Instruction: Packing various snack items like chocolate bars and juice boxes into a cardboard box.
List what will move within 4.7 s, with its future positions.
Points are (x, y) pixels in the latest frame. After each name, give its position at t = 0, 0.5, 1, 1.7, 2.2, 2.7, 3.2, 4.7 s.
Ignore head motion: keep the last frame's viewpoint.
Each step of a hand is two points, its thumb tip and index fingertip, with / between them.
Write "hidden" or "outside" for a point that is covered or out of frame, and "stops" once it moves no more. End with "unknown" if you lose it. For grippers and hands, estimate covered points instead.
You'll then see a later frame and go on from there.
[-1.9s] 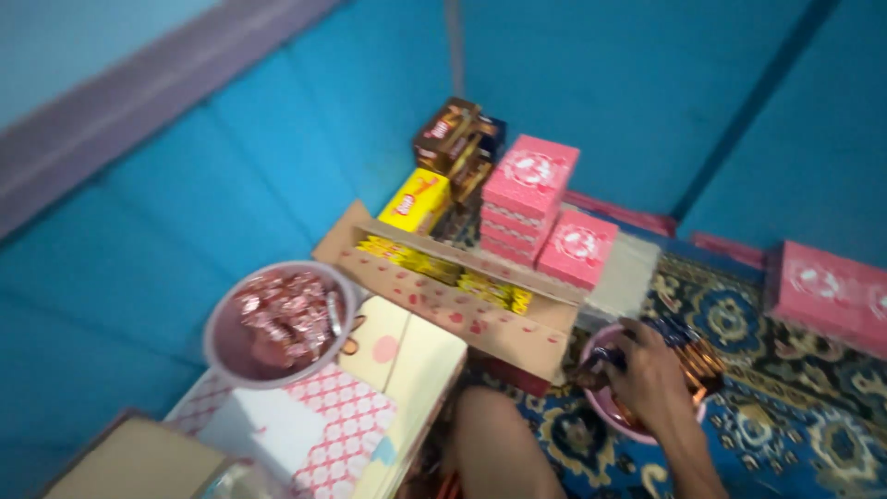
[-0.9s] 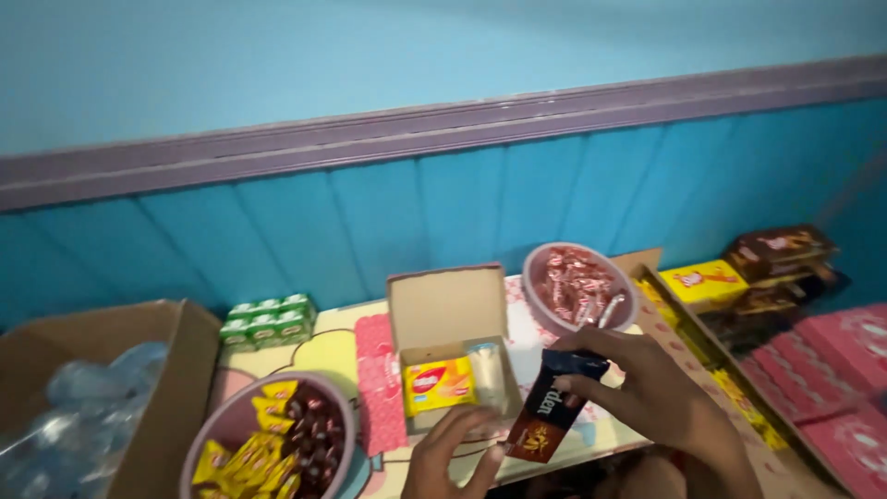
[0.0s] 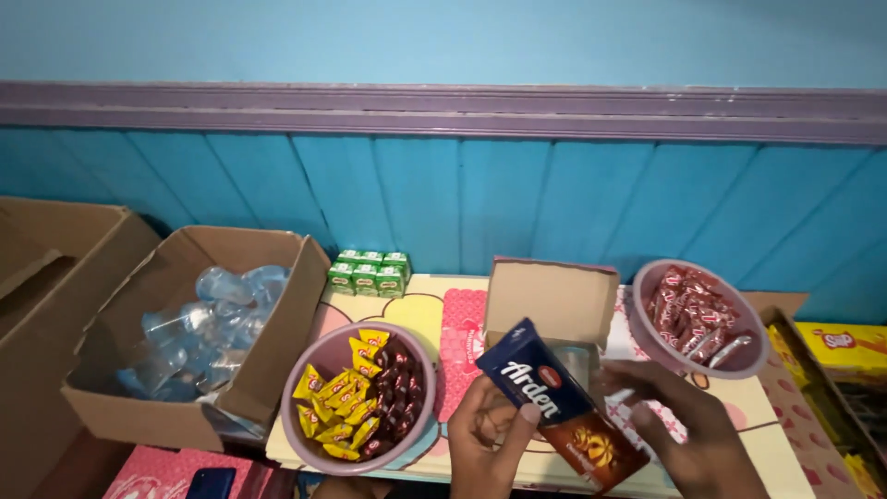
blue and brown Arden cookie packet: (561, 406) (532, 385) (539, 394) (545, 399) (531, 403) (530, 407) (534, 418) (580, 426)
left hand: (533, 417)/(520, 374) (501, 408)/(464, 360) (481, 408)/(468, 367) (487, 427)/(469, 375) (492, 430)/(472, 383) (460, 425)/(449, 380) (458, 429)/(451, 387) (509, 416)/(502, 434)
right hand: (633, 410)/(612, 373) (636, 421)/(629, 373) (632, 417)/(626, 378) (635, 416)/(630, 367) (602, 419)/(597, 372) (630, 424)/(628, 380) (641, 436)/(642, 388) (660, 398)/(636, 367)

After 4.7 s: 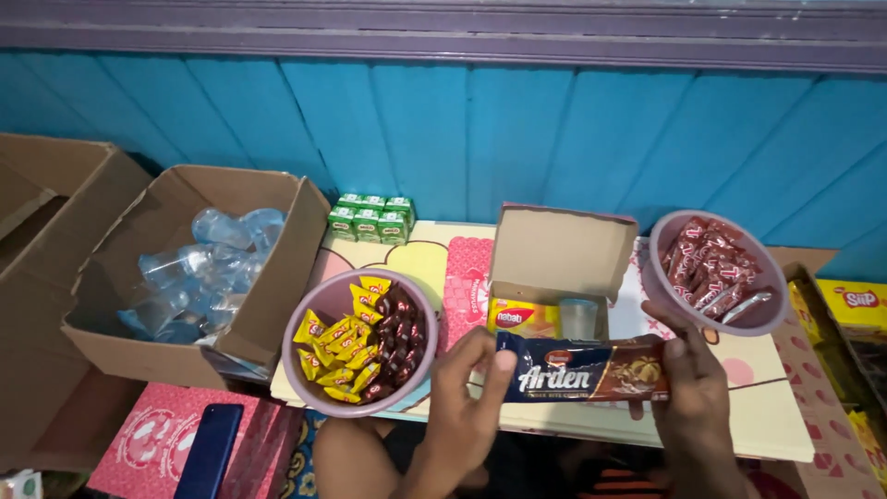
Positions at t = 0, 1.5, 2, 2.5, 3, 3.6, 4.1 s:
blue and brown Arden cookie packet: (582, 369) (517, 354) (513, 356) (515, 361) (518, 354) (520, 356) (525, 379)
left hand: (507, 358)/(499, 376) (489, 367)/(488, 352) (477, 364)/(476, 382) (475, 370)/(475, 371) (484, 367)/(479, 354) (485, 361)/(466, 322) (502, 363)/(524, 348)
right hand: (669, 342)/(645, 309) (651, 354)/(606, 335) (615, 394)/(620, 368) (625, 401)/(626, 372) (622, 384)/(621, 362) (603, 408)/(611, 398) (571, 444)/(572, 436)

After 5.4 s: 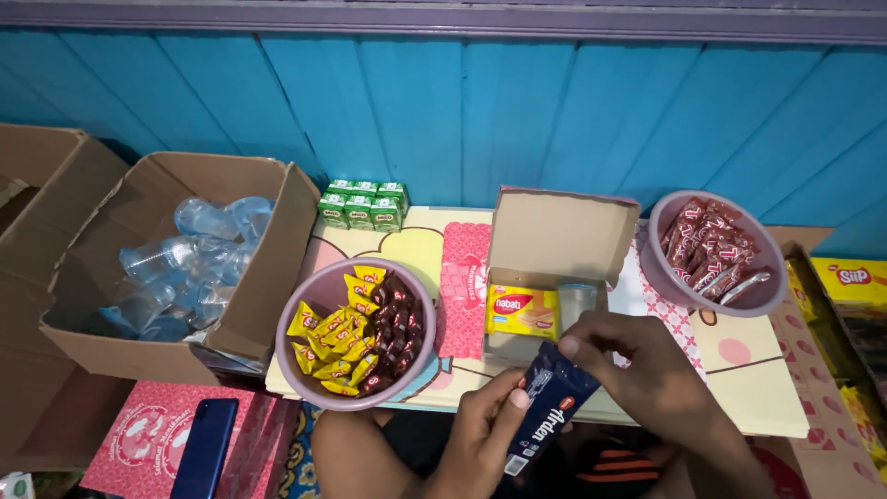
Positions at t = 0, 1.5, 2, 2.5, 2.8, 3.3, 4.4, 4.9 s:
blue and brown Arden cookie packet: (546, 412) (541, 383) (524, 353) (490, 337) (496, 346) (495, 345) (492, 348) (499, 359)
left hand: (525, 399)/(547, 384) (550, 420)/(546, 374) (544, 389)/(531, 339) (532, 381)/(472, 314) (545, 383)/(484, 326) (536, 379)/(484, 326) (532, 377)/(480, 332) (541, 391)/(475, 328)
right hand: (569, 349)/(565, 362) (602, 345)/(575, 331) unknown

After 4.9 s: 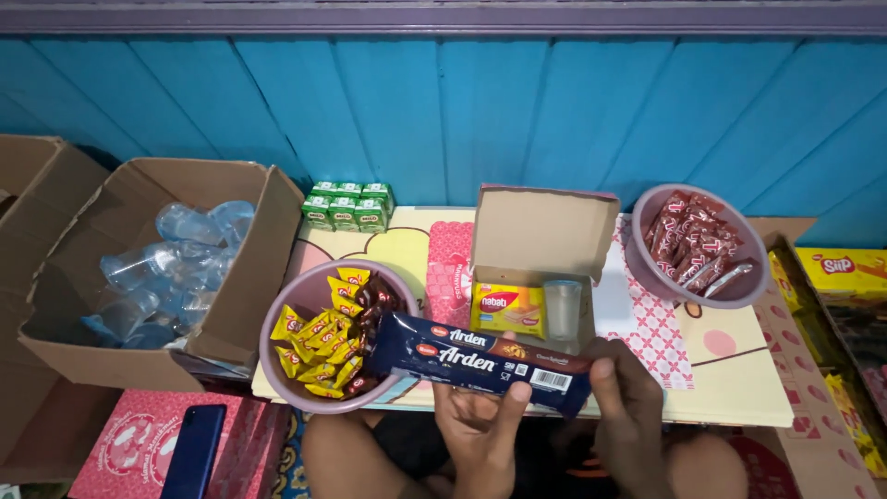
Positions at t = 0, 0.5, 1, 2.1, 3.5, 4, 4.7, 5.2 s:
blue and brown Arden cookie packet: (482, 362) (480, 375) (484, 378) (499, 342) (483, 392) (480, 383) (465, 354) (470, 355)
left hand: (524, 394)/(457, 331) (498, 391)/(475, 360) (499, 395)/(468, 357) (474, 374)/(421, 329) (460, 377)/(467, 367) (464, 380)/(462, 357) (466, 376)/(440, 335) (460, 373)/(445, 338)
right hand: (599, 366)/(576, 372) (551, 400)/(565, 359) (515, 415)/(557, 362) (556, 387)/(564, 329) (491, 362)/(488, 355) (492, 353)/(492, 350) (488, 388)/(486, 357) (502, 379)/(501, 367)

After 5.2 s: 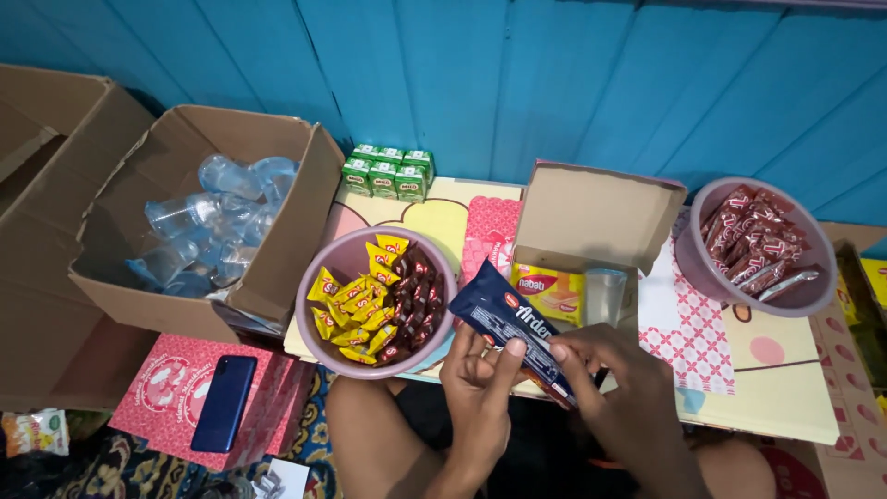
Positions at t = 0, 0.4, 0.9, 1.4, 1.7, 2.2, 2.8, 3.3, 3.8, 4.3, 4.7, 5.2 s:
blue and brown Arden cookie packet: (527, 333) (526, 334) (512, 319) (470, 309) (471, 316) (469, 316) (463, 310) (464, 305) (464, 304) (465, 306) (476, 313) (545, 321)
left hand: (517, 350)/(500, 312) (518, 352)/(499, 309) (561, 384)/(509, 314) (521, 355)/(465, 298) (519, 356)/(458, 297) (526, 359)/(459, 299) (528, 353)/(475, 313) (525, 347)/(471, 301) (523, 345)/(471, 295) (517, 345)/(459, 287) (522, 353)/(467, 288) (547, 349)/(494, 286)
right hand: (559, 360)/(559, 348) (561, 355)/(559, 347) (552, 356)/(546, 337) (561, 384)/(563, 364) (555, 401)/(558, 379) (552, 396)/(561, 370) (553, 379)/(559, 358) (563, 378)/(568, 359) (562, 364)/(567, 352) (565, 357)/(569, 344) (567, 360)/(565, 340) (610, 370)/(640, 328)

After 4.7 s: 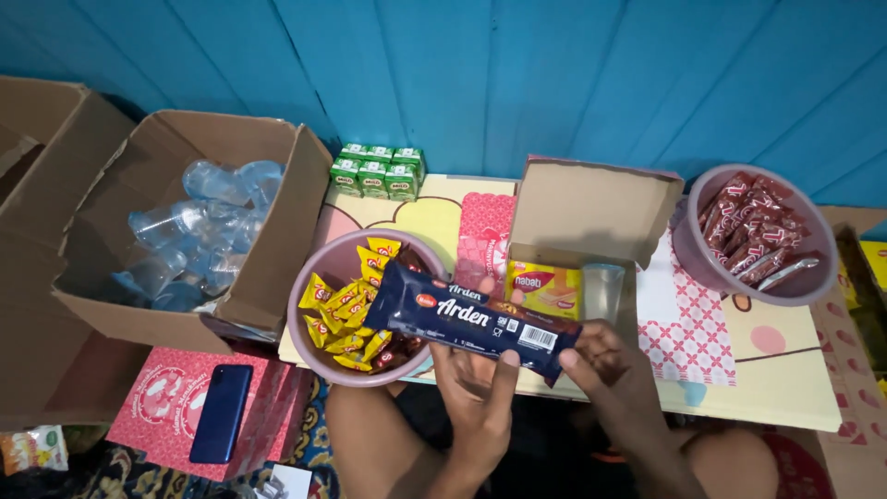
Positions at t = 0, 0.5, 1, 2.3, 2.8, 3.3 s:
blue and brown Arden cookie packet: (471, 320) (542, 326) (536, 360) (613, 320) (594, 322) (594, 326)
left hand: (518, 362)/(459, 298) (544, 356)/(489, 291) (573, 389)/(564, 344) (579, 419)/(554, 347) (577, 431)/(537, 362) (578, 434)/(538, 368)
right hand: (566, 364)/(564, 343) (610, 375)/(640, 331) (540, 364)/(551, 329) (664, 248)/(687, 187) (631, 337)/(637, 260) (631, 340)/(628, 272)

